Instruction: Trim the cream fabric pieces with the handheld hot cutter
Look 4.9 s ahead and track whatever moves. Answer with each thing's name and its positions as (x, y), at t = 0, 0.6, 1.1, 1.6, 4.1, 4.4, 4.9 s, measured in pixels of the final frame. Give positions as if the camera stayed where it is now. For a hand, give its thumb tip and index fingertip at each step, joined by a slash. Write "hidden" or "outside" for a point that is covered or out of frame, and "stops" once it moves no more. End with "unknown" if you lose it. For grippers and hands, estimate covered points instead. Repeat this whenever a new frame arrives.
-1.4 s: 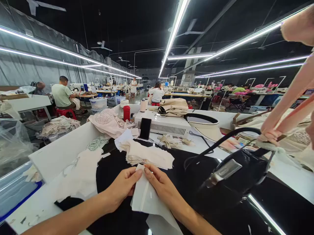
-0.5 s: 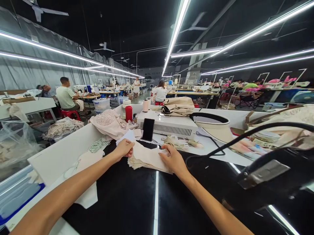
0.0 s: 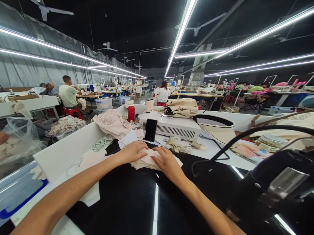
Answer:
cream fabric piece: (89, 162) (89, 162) (87, 174) (88, 175) (162, 219) (148, 223) (152, 217)
left hand: (147, 154)/(150, 151) (133, 147)/(133, 139) (89, 155)/(85, 157) (86, 160)/(83, 163) unknown
right hand: (153, 155)/(151, 150) (154, 159)/(152, 155) (144, 165)/(143, 160) (137, 173)/(134, 168) (167, 227)/(160, 223) outside outside

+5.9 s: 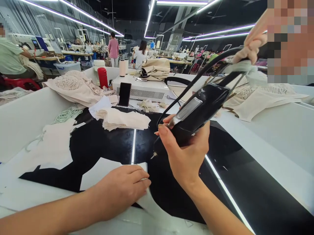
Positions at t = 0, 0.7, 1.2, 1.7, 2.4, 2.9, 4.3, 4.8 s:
black handheld hot cutter: (192, 116) (184, 124) (184, 123) (179, 124) (182, 125) (182, 125) (180, 125) (175, 127)
left hand: (145, 185)/(150, 184) (146, 180)/(147, 173) (143, 178)/(146, 174) (143, 178)/(147, 173) (143, 180)/(145, 174) (144, 180)/(145, 173) (140, 180)/(143, 173) (140, 180)/(144, 173)
right hand: (157, 123)/(178, 122) (159, 129)/(173, 119) (159, 130)/(172, 118) (156, 129)/(166, 118) (158, 131)/(168, 119) (157, 132)/(168, 119) (154, 131)/(165, 120) (152, 134)/(163, 123)

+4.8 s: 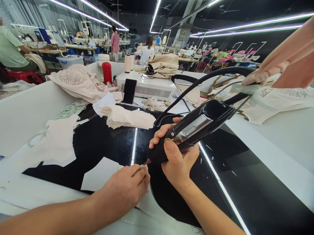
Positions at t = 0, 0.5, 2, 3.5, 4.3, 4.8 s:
cream fabric piece: (121, 176) (112, 172) (106, 169) (105, 167) stops
black handheld hot cutter: (189, 130) (218, 128) (243, 154) (249, 158) (214, 139) (208, 138)
left hand: (144, 181)/(148, 174) (140, 172)/(141, 167) (150, 202)/(151, 184) (137, 174)/(145, 178) (138, 174)/(139, 180) (141, 175)/(139, 181)
right hand: (163, 136)/(175, 125) (182, 137)/(194, 121) (197, 163)/(208, 140) (199, 169)/(208, 143) (176, 151)/(186, 130) (170, 149)/(181, 129)

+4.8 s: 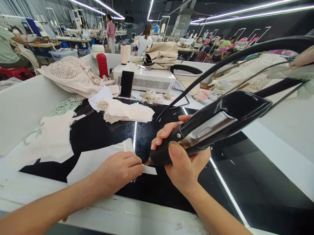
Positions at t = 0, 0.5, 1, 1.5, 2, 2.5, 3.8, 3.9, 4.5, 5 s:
cream fabric piece: (103, 160) (103, 160) (102, 159) (103, 159) (102, 159) (103, 159) (133, 177) (131, 177) (129, 178) (129, 178)
black handheld hot cutter: (210, 127) (226, 131) (226, 136) (239, 136) (241, 142) (238, 142) (217, 128) (216, 127) (204, 126) (207, 123)
left hand: (140, 168)/(139, 174) (139, 169)/(140, 174) (141, 168)/(140, 172) (141, 168)/(140, 173) (139, 168)/(140, 173) (141, 169)/(141, 172) (144, 172)/(148, 160) (143, 172)/(147, 161) (139, 172)/(144, 158) (139, 172)/(148, 158)
right hand: (169, 141)/(180, 120) (182, 143)/(194, 123) (180, 152)/(189, 126) (186, 148)/(198, 127) (189, 154)/(199, 131) (185, 151)/(199, 131) (184, 133)/(196, 124) (182, 132)/(194, 125) (173, 131)/(183, 123) (176, 127)/(188, 122)

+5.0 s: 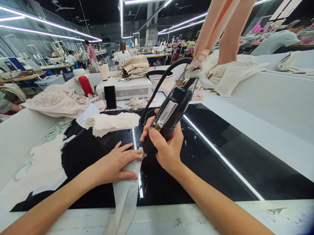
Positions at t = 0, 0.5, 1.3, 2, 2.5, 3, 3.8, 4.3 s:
cream fabric piece: (127, 187) (127, 188) (127, 189) (129, 189) (135, 165) (126, 176) (122, 179) (124, 180)
black handheld hot cutter: (167, 118) (167, 121) (167, 128) (170, 126) (171, 124) (172, 122) (183, 127) (165, 111)
left hand: (136, 179)/(142, 162) (136, 178)/(141, 162) (136, 178)/(144, 159) (136, 179)/(143, 162) (141, 167)/(139, 155) (127, 173)/(133, 172) (127, 157)/(134, 158) (128, 161)/(133, 159)
right hand: (146, 127)/(156, 121) (146, 129)/(154, 123) (142, 141)/(151, 131) (146, 138)/(153, 128) unknown

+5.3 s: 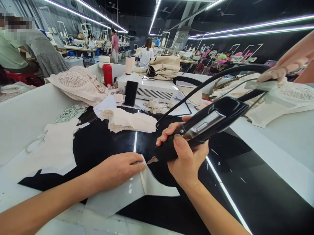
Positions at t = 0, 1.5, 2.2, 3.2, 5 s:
cream fabric piece: (129, 186) (131, 189) (131, 188) (119, 179) (147, 156)
black handheld hot cutter: (201, 127) (200, 136) (222, 145) (228, 155) (255, 143)
left hand: (136, 168)/(145, 168) (139, 178)/(147, 178) (137, 176)/(147, 180) (149, 192)/(156, 193) (148, 131)/(150, 132)
right hand: (170, 132)/(184, 121) (173, 144)/(185, 136) (196, 157)/(203, 140) (202, 166)/(208, 153) unknown

